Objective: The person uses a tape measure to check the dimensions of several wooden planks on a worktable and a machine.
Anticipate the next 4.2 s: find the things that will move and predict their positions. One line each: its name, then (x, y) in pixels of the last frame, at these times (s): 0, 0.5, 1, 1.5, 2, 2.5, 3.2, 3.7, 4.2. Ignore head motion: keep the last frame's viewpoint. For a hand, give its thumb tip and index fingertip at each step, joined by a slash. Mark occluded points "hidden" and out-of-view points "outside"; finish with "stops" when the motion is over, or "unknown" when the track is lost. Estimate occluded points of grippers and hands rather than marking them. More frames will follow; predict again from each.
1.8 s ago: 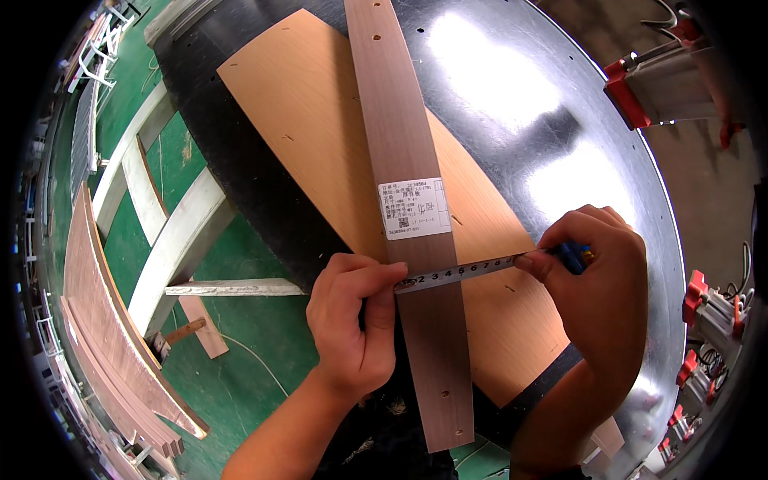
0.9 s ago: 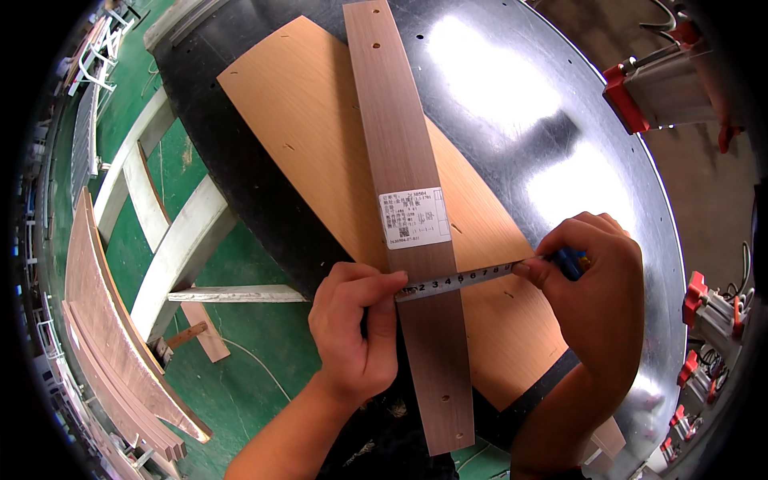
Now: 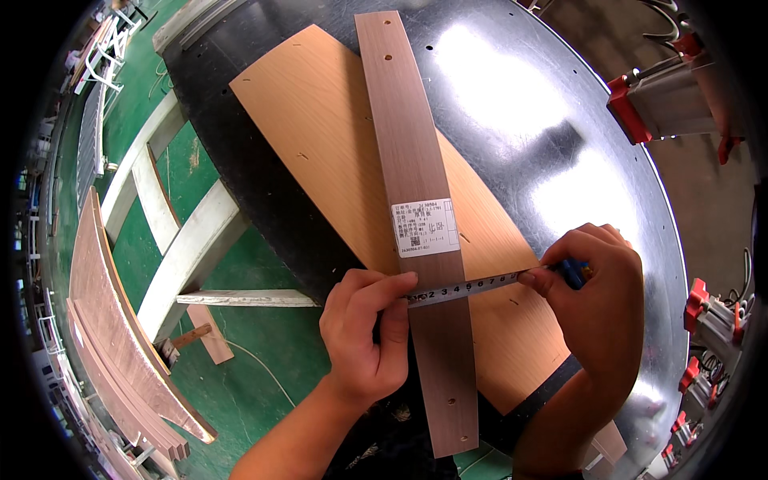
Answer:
blue tape measure: (571, 272) (571, 273) (568, 271) (571, 272) (571, 270) (574, 286) (417, 460) outside outside
left hand: (399, 298)/(406, 277) (399, 299)/(407, 280) (395, 299)/(404, 278) (399, 298)/(408, 278) (402, 301)/(412, 278) (380, 313)/(389, 274) (314, 459)/(339, 446) outside outside
right hand: (521, 279)/(550, 270) (521, 280)/(550, 268) (518, 279)/(547, 267) (524, 281)/(552, 268) (527, 279)/(554, 266) (531, 291)/(552, 281) (399, 460)/(401, 451) (353, 471)/(354, 462) outside/(379, 472)

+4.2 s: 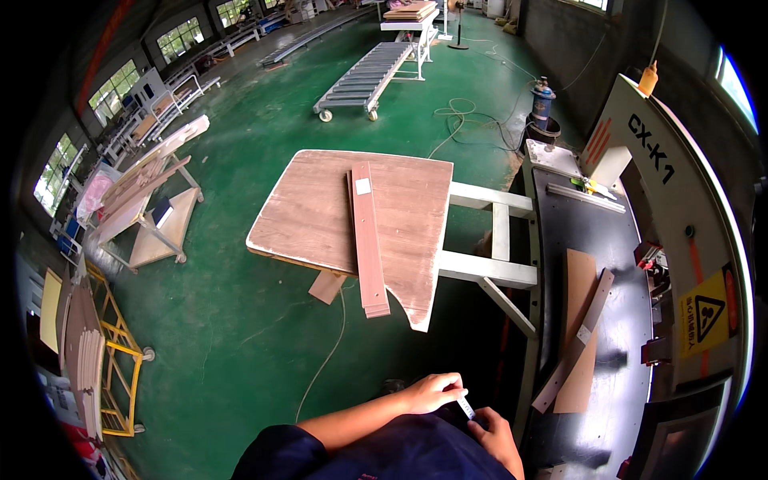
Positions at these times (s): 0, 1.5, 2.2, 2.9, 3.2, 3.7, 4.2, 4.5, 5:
blue tape measure: (479, 421) (413, 225) (413, 187) stops
left hand: (465, 393)/(456, 395) (352, 237)/(353, 240) (355, 203)/(354, 207) (358, 206)/(353, 194) (376, 220)/(373, 200) (382, 222)/(377, 197) (381, 219)/(376, 197) (379, 217)/(377, 197) (382, 223)/(379, 203)
right hand: (469, 424)/(474, 415) (402, 230)/(416, 231) (404, 194)/(415, 195) stops

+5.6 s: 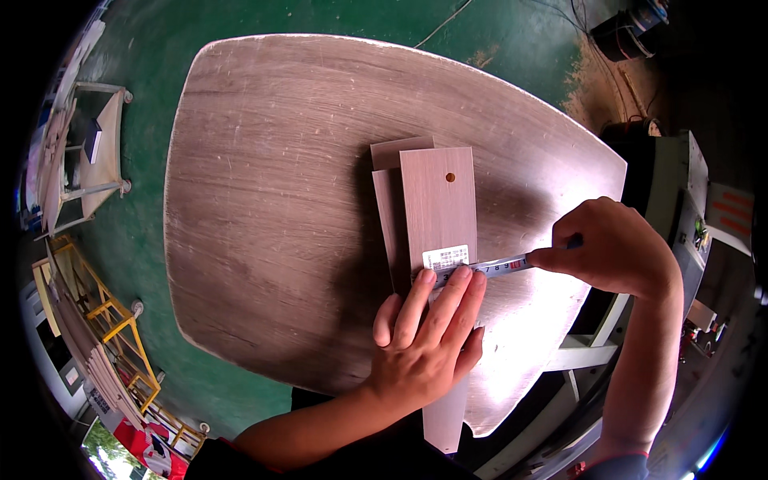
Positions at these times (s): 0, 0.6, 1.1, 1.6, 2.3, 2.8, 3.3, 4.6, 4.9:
left hand: (475, 331)/(472, 281) (475, 331)/(474, 283) (473, 331)/(483, 294) stops

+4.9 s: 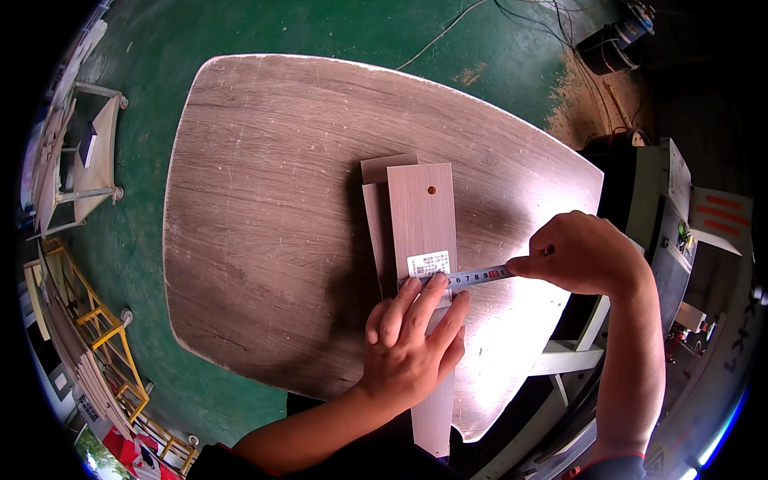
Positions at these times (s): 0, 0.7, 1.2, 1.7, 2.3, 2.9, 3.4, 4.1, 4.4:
blue tape measure: (547, 252) (547, 252) (546, 250) (533, 348) (468, 452) (396, 465) (370, 451) (518, 335) hidden
right hand: (513, 271)/(543, 274) (513, 271)/(542, 272) (510, 263)/(546, 269) (503, 351)/(515, 348) (442, 442)/(454, 436) (369, 465)/(384, 445) (344, 464)/(360, 424) (497, 330)/(531, 319) (506, 332)/(515, 326)

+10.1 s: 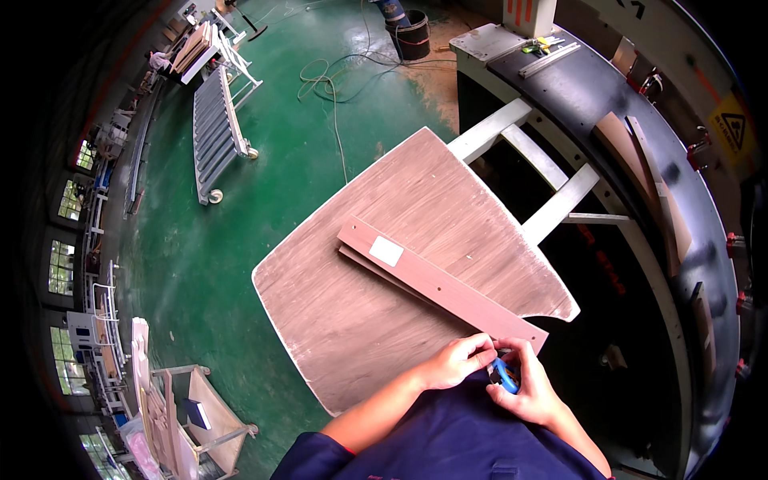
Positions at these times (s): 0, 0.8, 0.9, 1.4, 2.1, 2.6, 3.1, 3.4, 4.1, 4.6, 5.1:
blue tape measure: (504, 376) (495, 371) (498, 371) (523, 365) (519, 361) (545, 370) (562, 369) (557, 374) stops
left hand: (493, 354)/(490, 359) (344, 248)/(346, 255) (337, 239)/(339, 245) (352, 234)/(346, 240) (348, 232)/(345, 241) (342, 232)/(339, 240) (335, 230)/(331, 237) (332, 228)/(329, 236) (329, 227)/(325, 235) (329, 234)/(328, 238) (332, 233)/(331, 237)
right hand: (488, 393)/(500, 345) (488, 384)/(481, 353) (489, 383)/(481, 353) (519, 381)/(513, 355) (513, 378)/(510, 350) (538, 383)/(533, 356) (554, 377)/(545, 352) (553, 379)/(543, 356) (550, 384)/(540, 364) stops

